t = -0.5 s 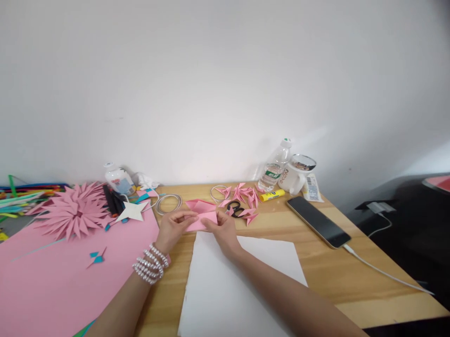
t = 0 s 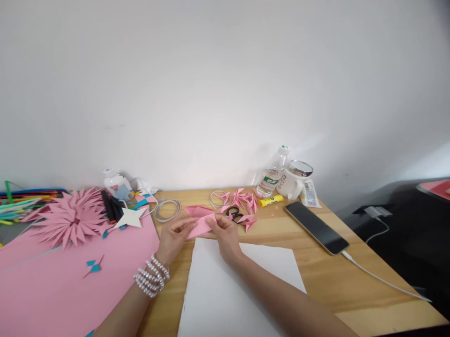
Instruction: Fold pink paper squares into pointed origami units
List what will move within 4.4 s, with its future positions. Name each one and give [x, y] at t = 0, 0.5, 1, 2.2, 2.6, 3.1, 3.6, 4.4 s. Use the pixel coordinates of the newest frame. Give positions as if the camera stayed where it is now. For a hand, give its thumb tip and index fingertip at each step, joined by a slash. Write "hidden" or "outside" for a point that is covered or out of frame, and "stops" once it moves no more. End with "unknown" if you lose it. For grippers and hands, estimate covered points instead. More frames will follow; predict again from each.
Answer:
small pink paper square: [201, 226] [200, 226] [201, 225] [204, 226] [201, 225] [191, 214] [201, 220] [211, 234]
large white sheet: [241, 290] [241, 290] [241, 290] [245, 289] [255, 292] [250, 293] [221, 320] [226, 306]
left hand: [197, 224]/[199, 220] [196, 224]/[197, 220] [199, 224]/[199, 219] [198, 226]/[199, 221] [196, 224]/[196, 217] [188, 215]/[185, 208] [195, 220]/[193, 212] [206, 231]/[207, 227]
right hand: [209, 218]/[206, 220] [209, 218]/[205, 220] [211, 217]/[207, 220] [200, 237]/[203, 230] [201, 233]/[201, 227] [214, 203]/[210, 207] [197, 322]/[195, 309] [225, 236]/[221, 223]

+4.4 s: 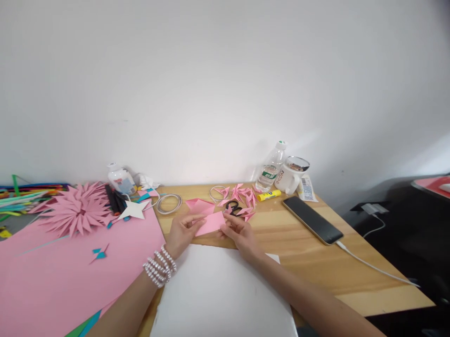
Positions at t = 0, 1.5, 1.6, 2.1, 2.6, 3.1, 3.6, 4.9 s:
small pink paper square: [211, 224] [212, 234] [213, 233] [210, 226] [211, 226] [212, 225] stops
left hand: [206, 221]/[207, 217] [212, 228]/[210, 221] [213, 227]/[210, 218] [217, 235]/[215, 229] [217, 236]/[217, 228] [217, 231]/[219, 228] [214, 232]/[217, 224] [208, 220]/[207, 217]
right hand: [224, 225]/[220, 214] [215, 227]/[211, 227] [217, 225]/[212, 226] [221, 222]/[216, 222] [224, 222]/[217, 222] stops

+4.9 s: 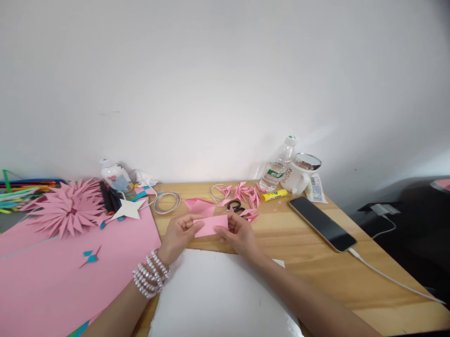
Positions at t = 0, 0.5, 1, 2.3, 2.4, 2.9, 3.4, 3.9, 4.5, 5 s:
left hand: [207, 224]/[207, 220] [205, 221]/[215, 226] [216, 245]/[214, 218] [203, 228]/[208, 226] [202, 228]/[209, 228] [213, 248]/[217, 221] [211, 229]/[209, 233] [208, 229]/[210, 226] [208, 228]/[210, 227] [208, 227]/[206, 228]
right hand: [217, 228]/[219, 222] [222, 222]/[223, 210] [216, 230]/[221, 232] [221, 226]/[216, 227] [224, 222]/[217, 227] [221, 221]/[216, 222] [215, 230]/[212, 229] [215, 231]/[213, 229] [215, 231]/[212, 225] [215, 230]/[214, 226]

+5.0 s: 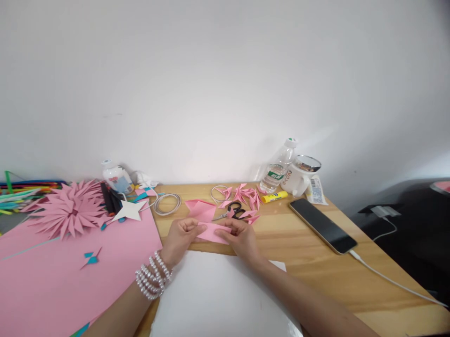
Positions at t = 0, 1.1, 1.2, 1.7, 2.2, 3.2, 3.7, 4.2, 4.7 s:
left hand: [209, 228]/[207, 229] [211, 233]/[208, 236] [212, 233]/[207, 236] [212, 233]/[212, 232] [215, 237]/[211, 236] [214, 235]/[200, 242] [215, 241]/[208, 242] [215, 237]/[204, 240] [215, 237]/[210, 236]
right hand: [216, 231]/[215, 227] [217, 231]/[216, 233] [216, 231]/[216, 234] [216, 231]/[215, 234] [215, 233]/[215, 235] [216, 233]/[216, 235] [217, 231]/[216, 233] [212, 239]/[217, 220] [218, 239]/[216, 222]

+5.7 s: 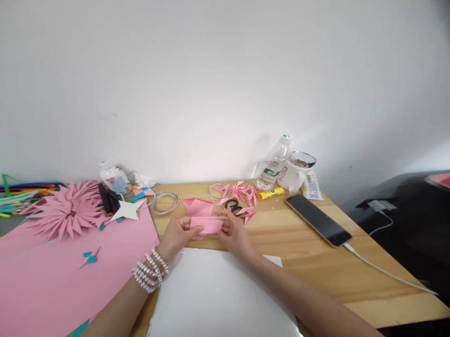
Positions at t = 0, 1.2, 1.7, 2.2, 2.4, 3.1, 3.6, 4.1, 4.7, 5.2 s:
small pink paper square: [207, 225] [208, 226] [209, 226] [216, 216] [209, 219] [202, 216] [204, 222] [208, 218] stops
left hand: [208, 230]/[205, 227] [210, 233]/[207, 229] [205, 235]/[203, 217] [198, 217]/[195, 214] [206, 221]/[203, 212] [204, 221]/[197, 203] [200, 217]/[199, 201] [205, 233]/[213, 227] [208, 226]/[196, 201] [210, 229]/[211, 218]
right hand: [217, 233]/[216, 216] [213, 233]/[214, 219] [214, 232]/[215, 219] [219, 222]/[221, 217] [217, 224]/[212, 222] [212, 227]/[208, 219] [214, 228]/[211, 226] [218, 224]/[213, 221] [212, 234]/[218, 223] [213, 232]/[224, 219]

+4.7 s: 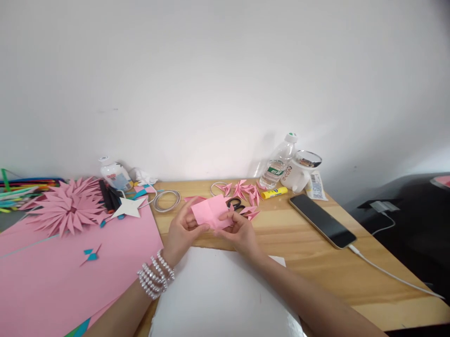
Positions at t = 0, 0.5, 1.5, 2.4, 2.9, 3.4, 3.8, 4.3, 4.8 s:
small pink paper square: [212, 213] [212, 214] [213, 219] [215, 221] [212, 219] [212, 219] [214, 217] [199, 214] [206, 218]
left hand: [211, 225]/[199, 198] [213, 227]/[213, 217] [214, 230]/[213, 229] [216, 230]/[215, 229] [212, 226]/[212, 219] [210, 230]/[196, 199] [206, 225]/[191, 194] [201, 217]/[200, 223] [204, 215]/[203, 223]
right hand: [215, 233]/[221, 222] [216, 230]/[227, 218] [213, 232]/[220, 211] [215, 234]/[216, 219] [215, 235]/[214, 215] [215, 234]/[213, 222] [218, 229]/[216, 218] [218, 228]/[214, 218] [215, 238]/[204, 231]

